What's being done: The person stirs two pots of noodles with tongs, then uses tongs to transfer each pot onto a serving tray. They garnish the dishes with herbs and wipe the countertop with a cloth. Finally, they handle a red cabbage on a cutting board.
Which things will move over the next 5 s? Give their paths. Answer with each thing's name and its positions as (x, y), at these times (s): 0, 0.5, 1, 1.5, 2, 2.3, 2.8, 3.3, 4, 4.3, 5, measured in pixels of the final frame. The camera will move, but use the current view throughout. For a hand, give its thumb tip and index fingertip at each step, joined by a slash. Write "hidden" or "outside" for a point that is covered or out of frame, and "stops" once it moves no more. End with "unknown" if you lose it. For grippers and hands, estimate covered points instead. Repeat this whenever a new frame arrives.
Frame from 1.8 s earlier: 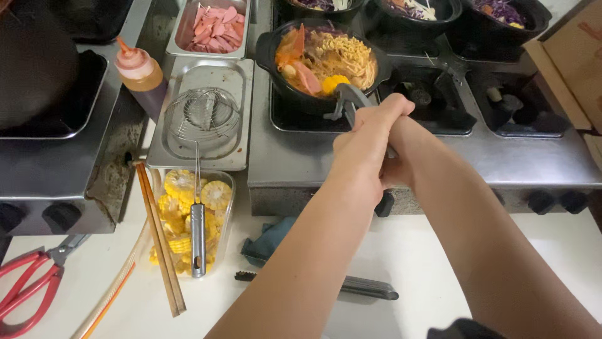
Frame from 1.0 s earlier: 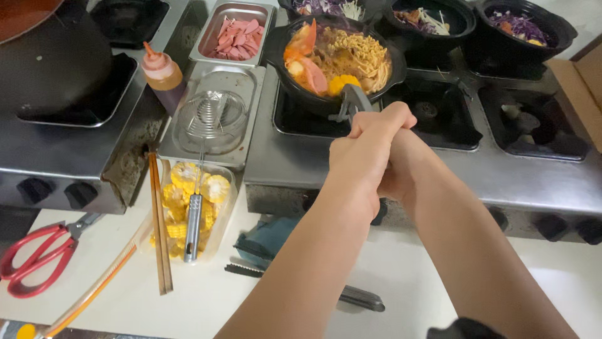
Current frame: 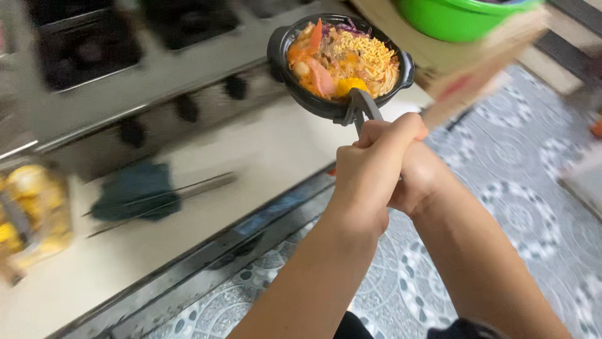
black pot of noodles: (340, 65) (579, 112) outside outside outside outside outside outside outside stops
metal pot gripper: (363, 108) (528, 158) outside outside outside outside outside outside outside outside outside
left hand: (415, 122)/(414, 139) outside/(564, 211) outside outside outside outside outside outside outside outside outside/(598, 179)
right hand: (369, 134)/(372, 155) (519, 176)/(523, 205) outside outside outside outside outside outside outside outside outside

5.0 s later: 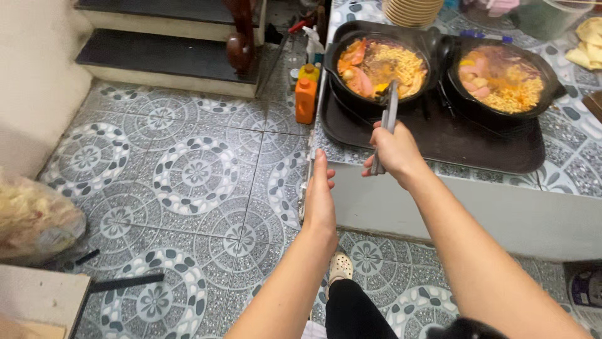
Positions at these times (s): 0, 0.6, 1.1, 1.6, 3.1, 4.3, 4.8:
metal pot gripper: (388, 118) (211, 208) outside outside hidden hidden hidden
left hand: (318, 154)/(334, 170) (243, 222)/(254, 219) outside outside outside/(175, 338) (411, 179)/(395, 165) (472, 117)/(458, 113)
right hand: (376, 134)/(376, 125) (236, 256)/(229, 225) outside outside (254, 329)/(256, 316) (454, 142)/(464, 135) (521, 61)/(523, 54)

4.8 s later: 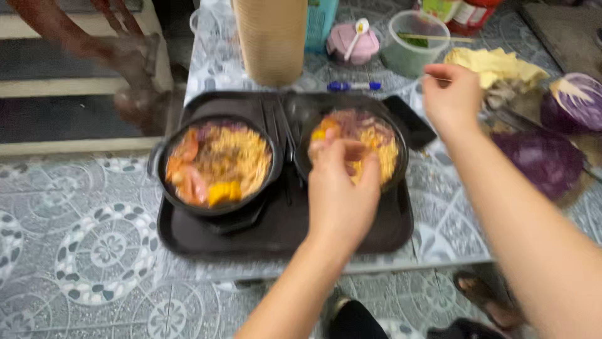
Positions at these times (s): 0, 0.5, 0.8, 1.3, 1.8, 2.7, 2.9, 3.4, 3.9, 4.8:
pinch of chopped green herbs: hidden hidden hidden (363, 80) (370, 62) (336, 140) (339, 145) (343, 152) stops
left hand: (371, 154)/(359, 151) (357, 115)/(346, 114) (345, 114)/(335, 115) (382, 134)/(373, 135) (362, 126)/(354, 123) (405, 175)/(394, 167) (370, 171)/(360, 166) (379, 173)/(372, 171) (386, 147)/(380, 146) (386, 129)/(384, 132)
right hand: (422, 76)/(423, 68) (366, 74)/(360, 72) (343, 118)/(331, 99) (344, 100)/(345, 87) (327, 88)/(320, 80) (303, 121)/(296, 111) (305, 123)/(299, 117) (305, 115)/(291, 110) (329, 85)/(326, 78) (341, 109)/(336, 102)

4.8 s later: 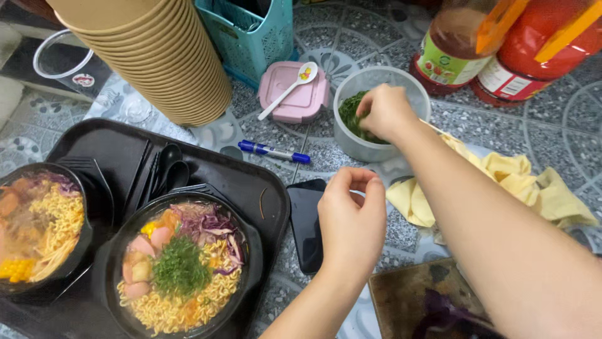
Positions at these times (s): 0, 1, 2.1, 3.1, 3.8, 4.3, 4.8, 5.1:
pinch of chopped green herbs: (360, 117) (186, 109) (242, 100) hidden hidden hidden hidden hidden
left hand: (376, 180)/(375, 182) (225, 176)/(227, 172) (204, 214)/(209, 214) outside outside outside outside outside
right hand: (363, 124)/(359, 115) (186, 106)/(185, 94) (255, 83)/(252, 73) outside outside outside outside outside

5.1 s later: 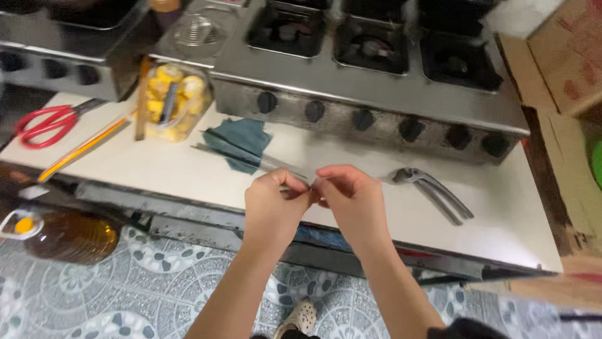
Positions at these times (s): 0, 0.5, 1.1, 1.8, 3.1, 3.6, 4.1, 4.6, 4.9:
dark teal cloth: (237, 144) (237, 144) (237, 144) (237, 144) (237, 144) (279, 160) (424, 236) (363, 210) (409, 241)
long metal tongs: (250, 159) (250, 159) (250, 159) (250, 159) (211, 190) (189, 193) (173, 189) (184, 170) (184, 170)
left hand: (313, 193)/(303, 195) (353, 216)/(355, 210) (335, 209)/(330, 204) (309, 234)/(300, 234) (285, 226)/(298, 239) (230, 218)/(229, 244) (196, 207)/(179, 226) (311, 231)/(297, 222) (306, 224)/(295, 216)
right hand: (324, 181)/(320, 174) (381, 211)/(378, 205) (377, 199)/(369, 199) (323, 237)/(320, 230) (292, 248)/(287, 232) (277, 202)/(270, 174) (412, 266)/(423, 243) (339, 244)/(351, 217) (386, 269)/(392, 245)

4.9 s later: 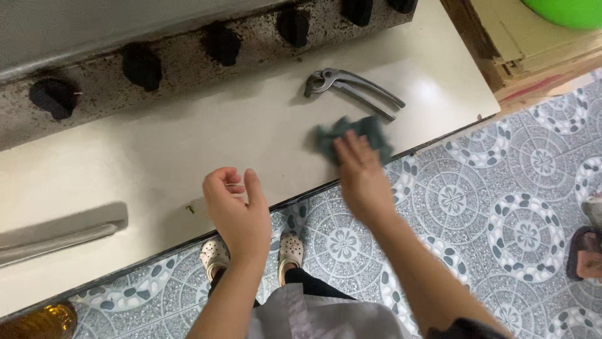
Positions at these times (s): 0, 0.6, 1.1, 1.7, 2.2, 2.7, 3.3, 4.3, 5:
metal pot gripper: (354, 89) (354, 89) (354, 89) (354, 89) (324, 97) (228, 154) (132, 177) (128, 180) (128, 180)
dark teal cloth: (354, 141) (291, 158) (276, 124) (399, 147) (409, 102) (327, 88) (241, 132) (396, 95) (234, 134)
left hand: (251, 173)/(235, 172) (248, 186)/(236, 186) (242, 188)/(231, 189) (333, 167)/(324, 164) (352, 141)/(341, 117) (269, 192)/(260, 181) (205, 213)/(205, 197) (302, 167)/(290, 150) (258, 171)/(231, 171)
right hand: (344, 163)/(339, 139) (290, 186)/(277, 160) (272, 160)/(257, 127) (386, 177)/(382, 145) (389, 133)/(380, 103) (304, 122)/(296, 92) (250, 173)/(228, 148) (358, 133)/(370, 95) (234, 182)/(217, 146)

